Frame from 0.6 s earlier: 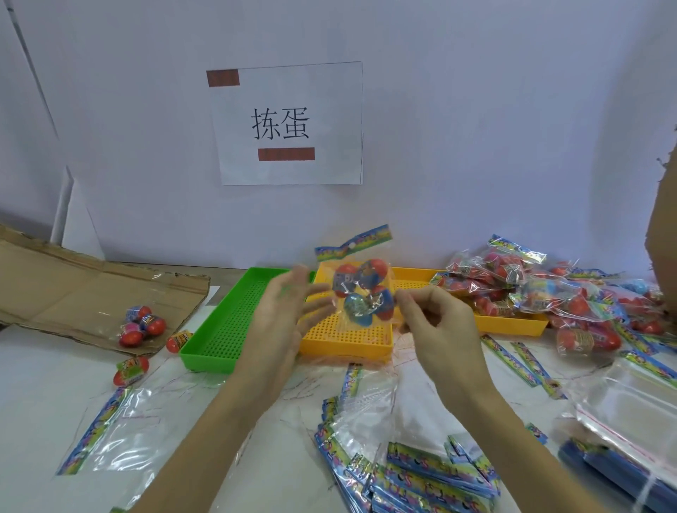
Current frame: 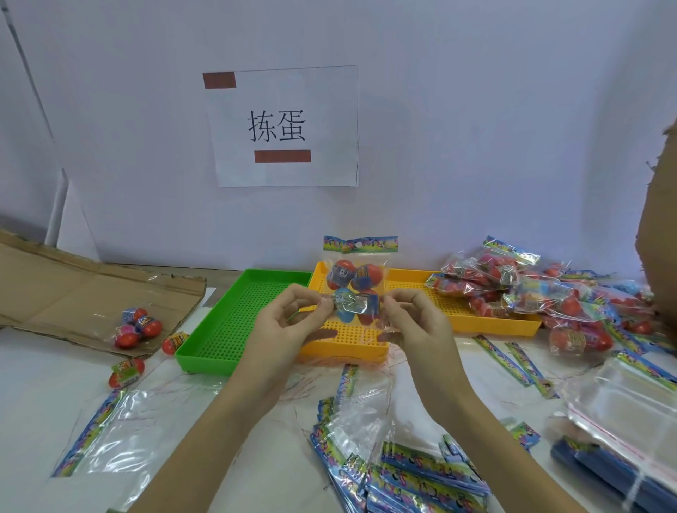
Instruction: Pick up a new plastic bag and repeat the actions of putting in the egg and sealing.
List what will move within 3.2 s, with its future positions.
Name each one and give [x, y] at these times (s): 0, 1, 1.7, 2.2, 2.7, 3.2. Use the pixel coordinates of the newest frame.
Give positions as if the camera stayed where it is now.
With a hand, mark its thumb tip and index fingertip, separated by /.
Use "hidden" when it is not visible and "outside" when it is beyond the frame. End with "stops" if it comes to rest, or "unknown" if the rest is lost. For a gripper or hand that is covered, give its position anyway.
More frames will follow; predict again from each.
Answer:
clear plastic bag of toy eggs: [357, 283] [383, 317] [380, 313] [391, 339] [372, 316] [372, 310]
left hand: [335, 304]/[327, 312] [361, 338]/[359, 340] [339, 313]/[340, 312] [356, 324]/[351, 333] [351, 321]/[353, 318] [339, 313]/[344, 314]
right hand: [386, 295]/[379, 301] [421, 285]/[382, 318] [413, 274]/[383, 294] [414, 285]/[400, 298] [409, 279]/[404, 271] [395, 304]/[387, 319]

